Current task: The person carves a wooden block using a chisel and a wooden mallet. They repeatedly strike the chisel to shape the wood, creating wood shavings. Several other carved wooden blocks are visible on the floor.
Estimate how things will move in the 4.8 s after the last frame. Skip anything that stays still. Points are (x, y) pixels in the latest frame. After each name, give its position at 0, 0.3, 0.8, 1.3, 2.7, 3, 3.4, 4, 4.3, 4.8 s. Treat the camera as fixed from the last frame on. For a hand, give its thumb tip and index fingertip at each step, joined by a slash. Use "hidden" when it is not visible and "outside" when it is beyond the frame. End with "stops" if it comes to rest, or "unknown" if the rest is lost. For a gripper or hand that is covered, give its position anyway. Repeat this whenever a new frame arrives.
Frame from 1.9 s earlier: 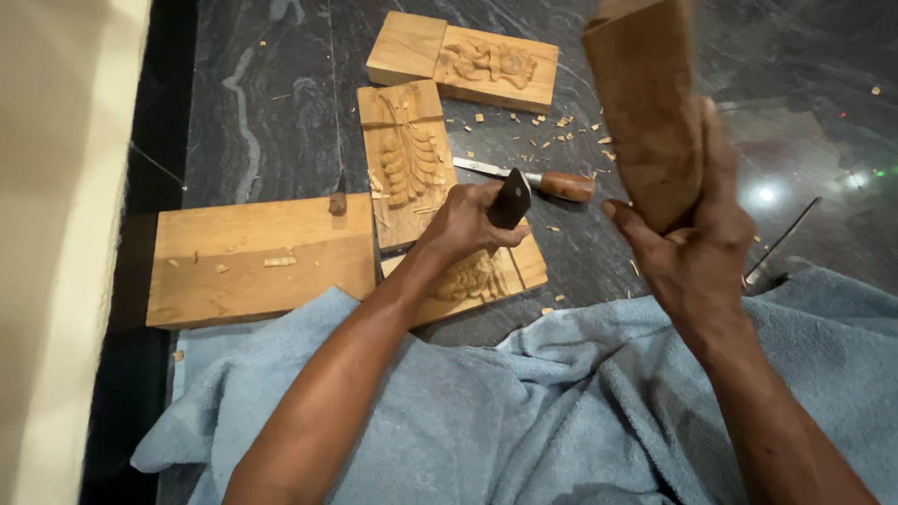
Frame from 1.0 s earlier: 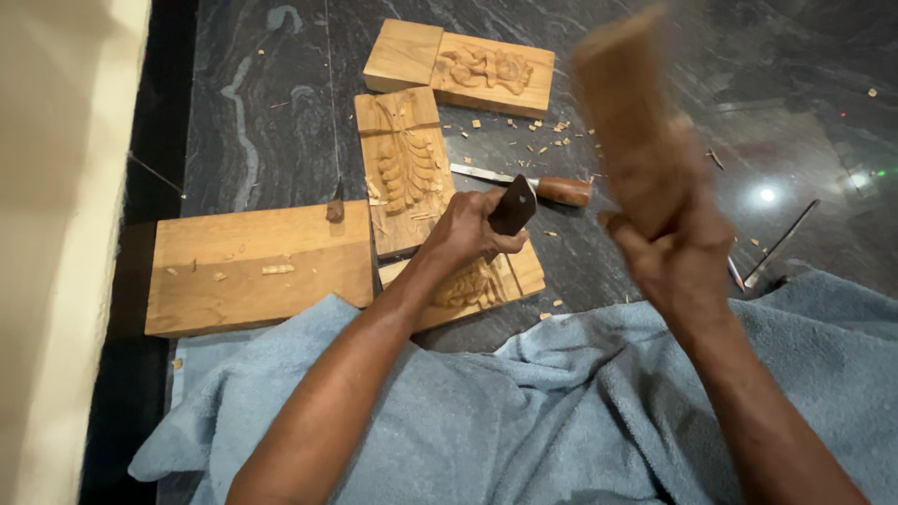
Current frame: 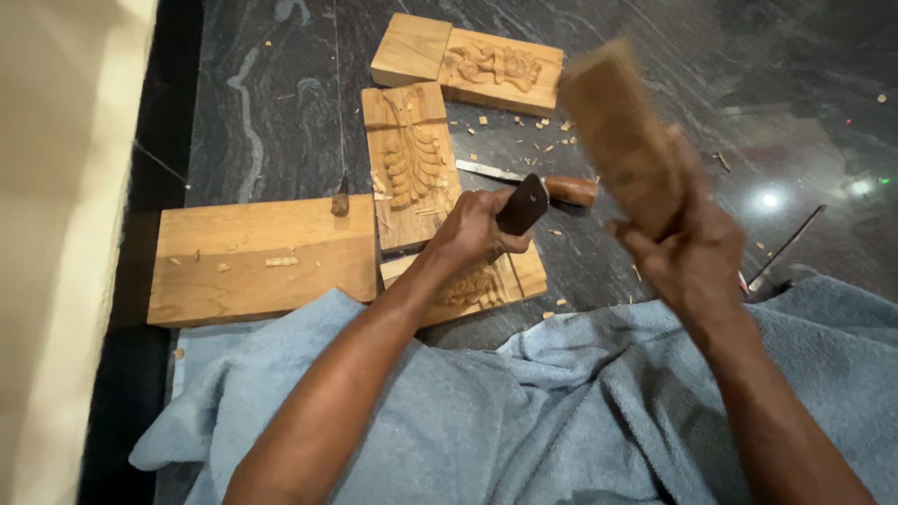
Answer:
wooden block mallet: (624, 137) (576, 175) (601, 161) (631, 134) (656, 180) (668, 164) (595, 171) (634, 175) (640, 172) (645, 169)
flat metal chisel blade with hole: (519, 209) (520, 209) (519, 208) (515, 208) (500, 190) (505, 200) (509, 211) (506, 205) (508, 213) (505, 216)
left hand: (518, 227)/(516, 229) (514, 236)/(513, 225) (514, 238)/(509, 224) (511, 237)/(512, 222) (525, 218)/(505, 203) (520, 230)/(508, 208) (516, 235)/(505, 216) stops
right hand: (610, 228)/(676, 131) (606, 244)/(634, 156) (603, 244)/(654, 154) (602, 225)/(680, 136) (617, 256)/(674, 190) (623, 247)/(702, 171) (587, 253)/(644, 165) (614, 257)/(684, 173) (617, 255)/(689, 171) (618, 254)/(699, 168)

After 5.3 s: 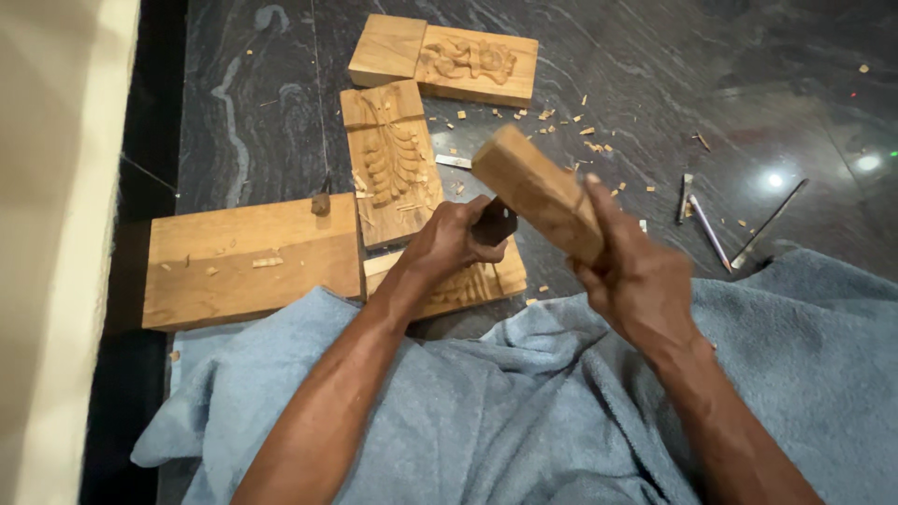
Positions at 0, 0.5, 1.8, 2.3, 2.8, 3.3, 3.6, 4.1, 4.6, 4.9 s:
wooden block mallet: (542, 194) (572, 219) (557, 228) (551, 230) (552, 232) (551, 232) (556, 217) (696, 88) (661, 90) (445, 109)
flat metal chisel blade with hole: (492, 224) (413, 182) (436, 279) (431, 281) (439, 278) (442, 278) (444, 275) (445, 277) stops
left hand: (501, 244)/(497, 221) (454, 196)/(439, 179) (463, 281)/(457, 279) (460, 276)/(456, 292) (468, 274)/(462, 301) (472, 274)/(469, 296) (474, 272)/(471, 293) (474, 273)/(470, 293) (478, 277)/(473, 294) (479, 279)/(476, 295)
right hand: (574, 266)/(605, 178) (564, 286)/(595, 224) (557, 291)/(588, 234) (555, 293)/(586, 234) (555, 294)/(588, 236) (555, 294)/(587, 236) (563, 281)/(590, 216) (629, 166)/(736, 61) (595, 148)/(699, 63) (531, 197)/(552, 120)

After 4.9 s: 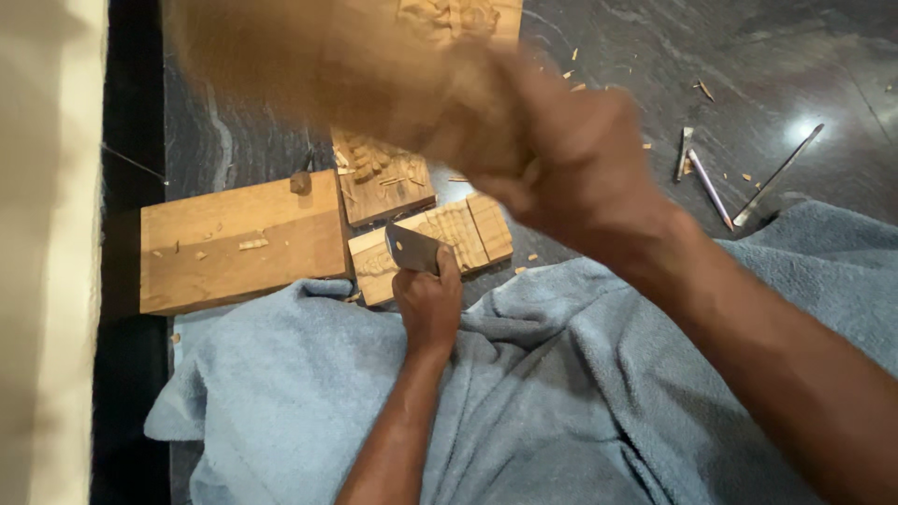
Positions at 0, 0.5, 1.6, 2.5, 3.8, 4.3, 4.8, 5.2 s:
wooden block mallet: (351, 77) (341, 55) (314, 65) (595, 123) (453, 130) (428, 205) (402, 204) (589, 140)
flat metal chisel blade with hole: (417, 251) (425, 248) (421, 249) (373, 255) (429, 244) (429, 250) (429, 252) (359, 245)
left hand: (447, 246)/(447, 262) (449, 247)/(441, 263) (451, 245)/(451, 271) (402, 239)/(407, 251) (453, 242)/(447, 254) (451, 240)/(442, 252) (449, 242)/(440, 247) (392, 230)/(393, 223)
right hand: (462, 165)/(464, 81) (472, 146)/(515, 10) (484, 159)/(434, 79) (580, 217)/(642, 124) (519, 208)/(539, 110) (493, 188)/(462, 125) (511, 209)/(472, 152) (562, 230)/(612, 154)

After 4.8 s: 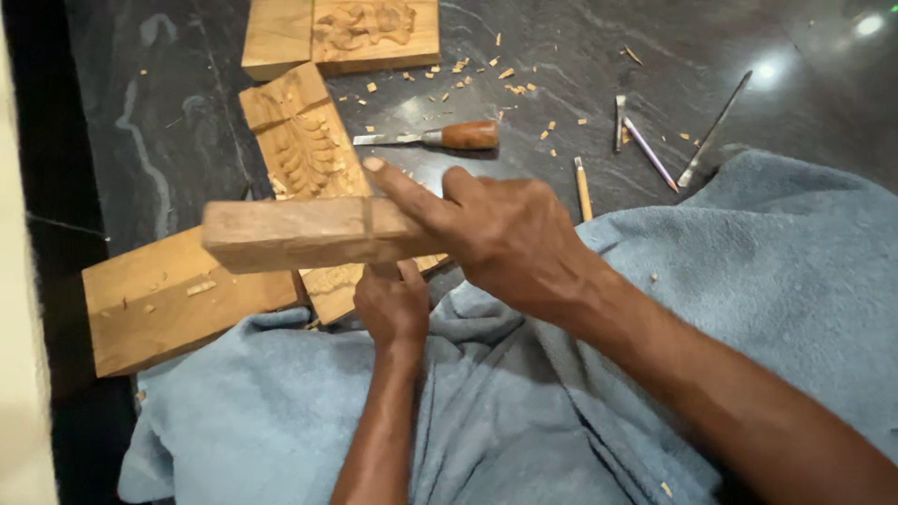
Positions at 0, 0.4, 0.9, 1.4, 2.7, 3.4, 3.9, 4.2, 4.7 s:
wooden block mallet: (330, 233) (515, 143) (502, 156) (502, 153) (365, 256) (492, 176) (501, 171) (503, 167) (508, 163)
flat metal chisel blade with hole: (384, 271) (308, 274) (311, 269) (361, 263) hidden (292, 253) (318, 216) (345, 238) (356, 254)
left hand: (402, 258)/(395, 264) (340, 254)/(341, 248) (342, 255)/(330, 248) (388, 260)/(396, 273) (402, 263)/(402, 270) (300, 233)/(304, 233) (332, 207)/(341, 181) (349, 223)/(368, 223) (379, 245)/(380, 248)
right hand: (442, 222)/(391, 173) (503, 233)/(540, 154) (495, 248)/(526, 180) (496, 243)/(528, 170) (465, 243)/(415, 191) (480, 249)/(496, 223) (486, 243)/(503, 223) (485, 240)/(504, 217) (487, 237)/(505, 208)

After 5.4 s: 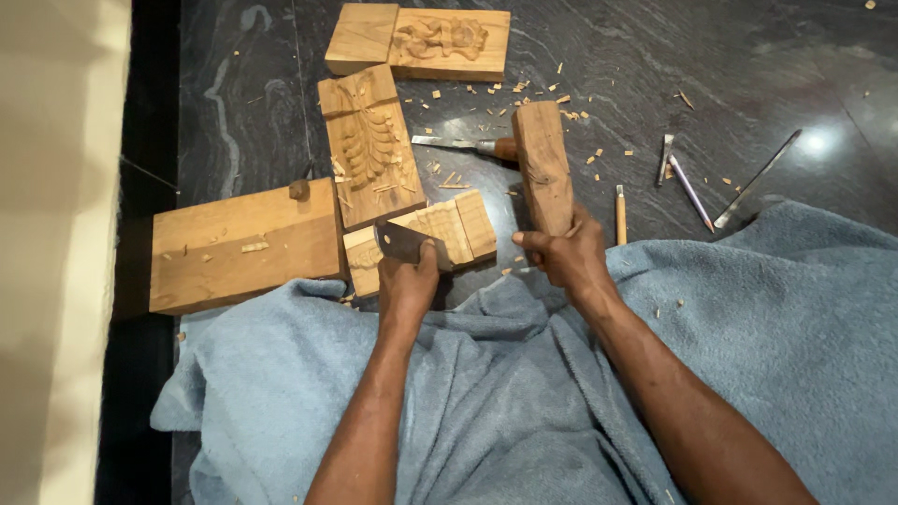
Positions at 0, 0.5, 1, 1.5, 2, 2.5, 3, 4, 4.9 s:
wooden block mallet: (543, 168) (539, 167) (448, 178) (449, 196) (444, 188) (491, 142) (544, 134) (493, 134) (454, 143)
flat metal chisel blade with hole: (407, 244) (413, 240) (431, 230) (429, 239) (433, 233) (426, 239) (402, 250) (421, 237) (429, 237)
left hand: (428, 241)/(428, 254) (433, 240)/(430, 253) (446, 237)/(444, 254) (446, 238)/(439, 249) (446, 233)/(437, 247) (439, 239)/(435, 257) (421, 246)/(424, 262) (442, 241)/(439, 261) (447, 242)/(442, 259)
right hand: (517, 235)/(541, 213) (513, 234)/(538, 205) (539, 197)/(511, 140) (526, 191)/(492, 135) (527, 186)/(485, 128) (540, 217)/(553, 128) (563, 218)/(604, 121) (538, 211)/(574, 124) (534, 215)/(547, 142)

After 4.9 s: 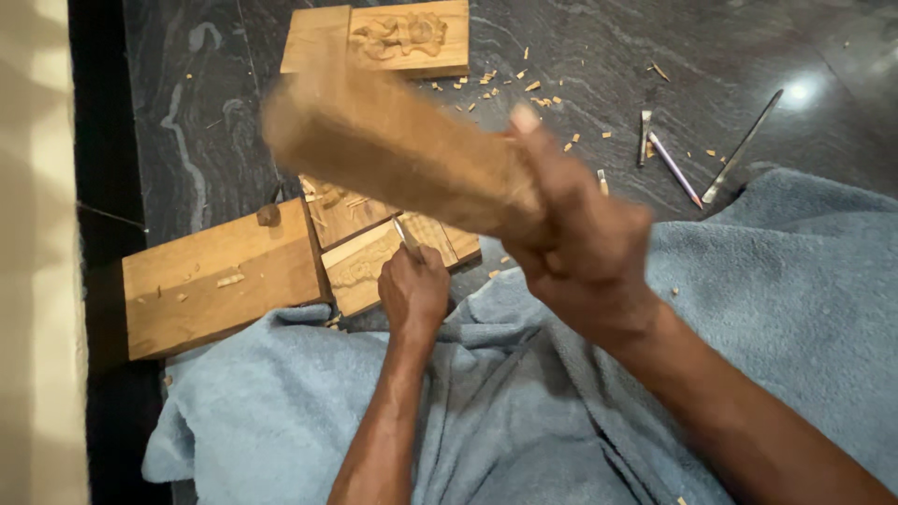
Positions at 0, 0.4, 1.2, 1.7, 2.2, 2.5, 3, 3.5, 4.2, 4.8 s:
wooden block mallet: (407, 151) (423, 208) (501, 146) (495, 158) (484, 161) (456, 173) (419, 216) (486, 183) (456, 186) (455, 188)
flat metal chisel blade with hole: (408, 241) (411, 245) (383, 260) (390, 258) (402, 252) (405, 249) (411, 249) (326, 240) (331, 254) (360, 245)
left hand: (427, 244)/(424, 262) (422, 245)/(421, 257) (404, 259)/(407, 269) (413, 259)/(413, 270) (424, 257)/(419, 273) (423, 254)/(421, 270) (420, 243)/(418, 258) (352, 245)/(347, 237) (347, 253)/(330, 226) (384, 245)/(383, 251)
right hand: (503, 217)/(502, 144) (514, 220)/(481, 166) (549, 222)/(563, 127) (552, 225)/(555, 138) (545, 227)/(554, 137) (523, 234)/(534, 142) (510, 238)/(473, 176) (528, 255)/(532, 167) (458, 249)/(486, 198) (462, 252)/(485, 202)

